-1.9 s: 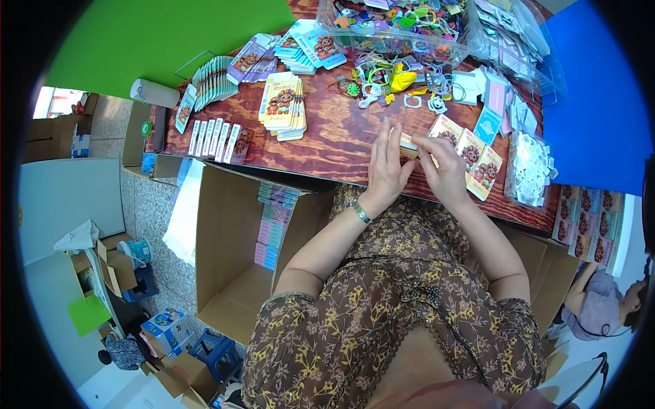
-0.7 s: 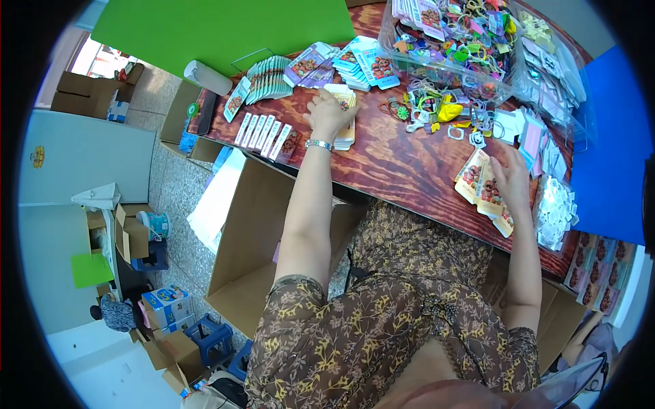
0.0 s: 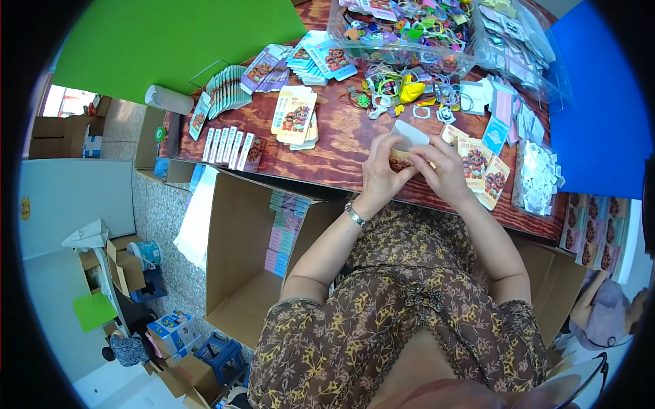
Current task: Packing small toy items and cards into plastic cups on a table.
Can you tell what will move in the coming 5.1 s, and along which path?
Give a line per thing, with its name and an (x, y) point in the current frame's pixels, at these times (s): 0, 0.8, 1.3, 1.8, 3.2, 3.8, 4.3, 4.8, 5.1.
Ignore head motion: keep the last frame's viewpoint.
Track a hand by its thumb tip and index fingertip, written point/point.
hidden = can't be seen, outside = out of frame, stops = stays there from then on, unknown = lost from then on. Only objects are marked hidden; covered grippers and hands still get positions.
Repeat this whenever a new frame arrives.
yellow printed carton: (405, 151) (407, 159) (404, 162) (405, 163) (410, 164) (401, 176) (462, 173) stops
yellow printed carton: (294, 115) (294, 115) (294, 115) (294, 115) (294, 115) (294, 115) (300, 102) (298, 102) (368, 129)
left hand: (414, 165)/(391, 129) (419, 178)/(404, 147) (419, 179)/(392, 136) (418, 178)/(399, 135) (417, 177)/(399, 138) (408, 154)/(401, 141) (321, 108)/(280, 91) (318, 116)/(286, 97) (380, 137)/(346, 107)
right hand: (413, 159)/(414, 145) (422, 159)/(421, 151) (419, 160)/(414, 149) (421, 165)/(412, 151) (426, 169)/(421, 155) (424, 161)/(421, 154) (476, 138)/(477, 122) (429, 139)/(428, 111) (396, 154)/(396, 129)

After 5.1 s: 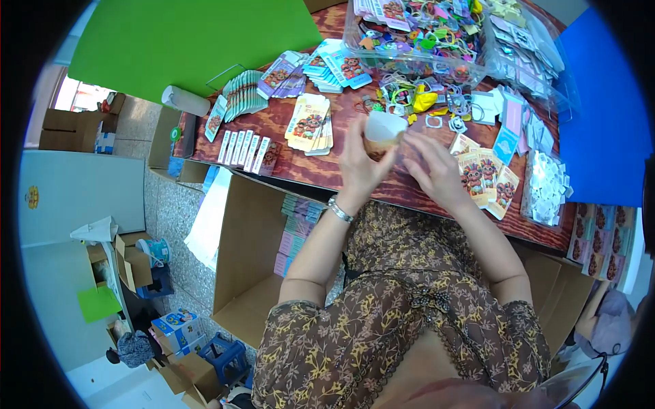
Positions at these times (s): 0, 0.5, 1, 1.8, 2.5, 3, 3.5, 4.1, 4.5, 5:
yellow printed carton: (382, 136) (418, 165) (414, 172) (416, 168) (423, 161) (436, 157) stops
stack of flat yellow cartons: (310, 125) (310, 125) (310, 125) (310, 125) (310, 125) (310, 125) (312, 115) (310, 115) (317, 112) (375, 46)
left hand: (393, 145)/(361, 114) (423, 178)/(407, 154) (426, 182)/(403, 151) (426, 178)/(409, 151) (426, 176)/(418, 147) (335, 127)/(287, 103) (335, 138)/(298, 101) (325, 136)/(292, 104) (326, 140)/(293, 100) (343, 107)/(299, 59)
right hand: (408, 161)/(409, 137) (429, 175)/(427, 163) (425, 167)/(422, 158) (433, 171)/(430, 162) (431, 168)/(432, 160) (449, 148)/(450, 125) (435, 156)/(433, 128) (436, 158)/(434, 131) (435, 160)/(433, 132) (442, 161)/(443, 135)

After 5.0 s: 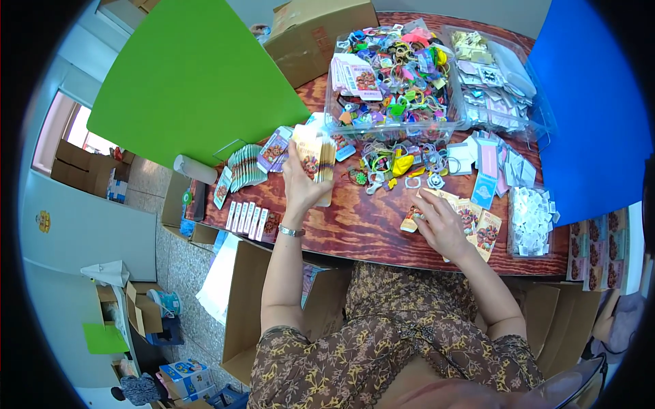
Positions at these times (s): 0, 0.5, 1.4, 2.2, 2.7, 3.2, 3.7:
stack of flat yellow cartons: (314, 160) (378, 35) (328, 62) (370, 57) (382, 63) (380, 65) (375, 65)
stack of flat pink cartons: (355, 77) (355, 77) (357, 74) (341, 65) stops
left hand: (329, 180)/(287, 140) (397, 63)/(351, 28) (345, 77)/(311, 56) (390, 68)/(350, 45) (405, 76)/(365, 53) (397, 72)/(365, 54) (390, 93)/(373, 70)
right hand: (419, 219)/(415, 197) (441, 221)/(441, 197) (368, 100)/(356, 82) (415, 96)/(405, 84) (430, 103)/(418, 89) (422, 138)/(406, 108) (429, 125)/(416, 114)

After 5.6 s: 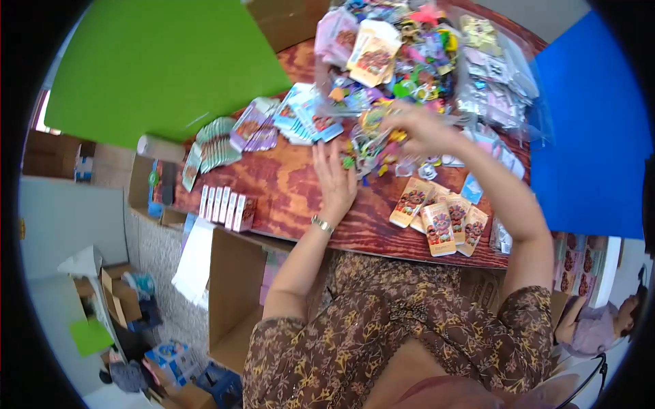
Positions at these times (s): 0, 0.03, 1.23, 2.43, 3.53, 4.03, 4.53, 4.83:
yellow printed carton: (410, 201) (410, 201) (415, 202) (377, 205) (393, 202) stops
blue card: (472, 189) (472, 189) (472, 189) (472, 189) (425, 191) (408, 201) (395, 194) (395, 196)
bunch of colourful hair ties: (377, 135) (376, 139) (384, 148) stops
left hand: (350, 166)/(334, 142) (351, 169)/(335, 146) (415, 207)/(402, 186) (389, 217)/(358, 187) (393, 216)/(376, 182) stops
right hand: (398, 145)/(383, 133) (397, 149)/(380, 140) (444, 206)/(443, 195) (383, 219)/(395, 207) (446, 193)/(449, 182) (421, 207)/(421, 194) (496, 204)/(499, 196) (505, 213)/(511, 212)

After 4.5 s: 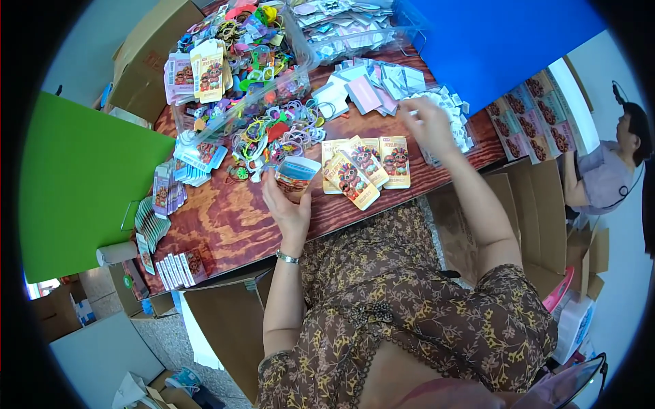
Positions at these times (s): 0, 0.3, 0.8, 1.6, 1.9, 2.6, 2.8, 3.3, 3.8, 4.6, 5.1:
yellow printed carton: (295, 178) (295, 180) (294, 181) (296, 182) (294, 180) (300, 179) (291, 186) (277, 205) (278, 187) (271, 189) (273, 184)
blue card: (297, 171) (298, 172) (297, 173) (298, 174) (297, 173) (301, 166) (295, 169) (281, 196) (280, 176) (272, 178) (273, 173)
small pale yellow packet: hidden hidden hidden hidden (440, 118) (298, 171) hidden hidden hidden hidden hidden
left hand: (306, 191)/(271, 169) (306, 188)/(272, 169) (305, 192)/(270, 172) (308, 192)/(272, 171) (307, 193)/(271, 171) (312, 191)/(278, 171) (305, 194)/(265, 177) (287, 216)/(250, 202) (295, 199)/(254, 188) (290, 198)/(249, 193) (290, 193)/(251, 188)
right hand: (402, 117)/(401, 108) (429, 123)/(436, 117) (446, 114)/(453, 113) (436, 125)/(441, 114) (442, 113)/(446, 112) (298, 167)/(293, 154) (287, 178)/(279, 165) (292, 151)/(285, 146) (275, 122)/(271, 118) (285, 130)/(273, 126) (265, 129)/(259, 125)

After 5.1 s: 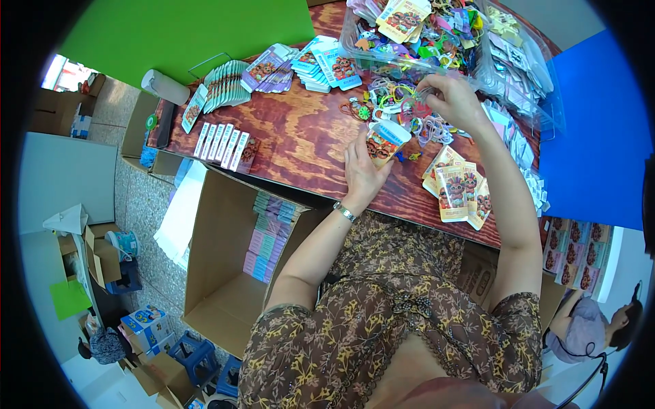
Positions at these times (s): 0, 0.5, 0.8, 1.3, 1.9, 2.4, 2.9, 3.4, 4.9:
yellow printed carton: (384, 143) (386, 139) (388, 141) (388, 150) (386, 164) (383, 166) (383, 164) (388, 171) (382, 176)
hair tie with green charm: (423, 98) (408, 111) (393, 125) (388, 134) (379, 160) (380, 162) (381, 163) (388, 168) (383, 176)
left hand: (389, 162)/(365, 130) (392, 159)/(368, 126) (397, 157)/(371, 125) (400, 163)/(371, 128) (393, 177)/(362, 149) (393, 180)/(364, 149) (391, 183)/(364, 152) (371, 186)/(370, 168) (375, 182)/(372, 171)
right hand: (426, 99)/(421, 91) (415, 114)/(408, 106) (403, 123)/(396, 111) (399, 143)/(399, 135) (391, 173)/(389, 155) (393, 164)/(387, 152) (394, 180)/(397, 164) (403, 180)/(401, 171) (396, 174)/(388, 168)

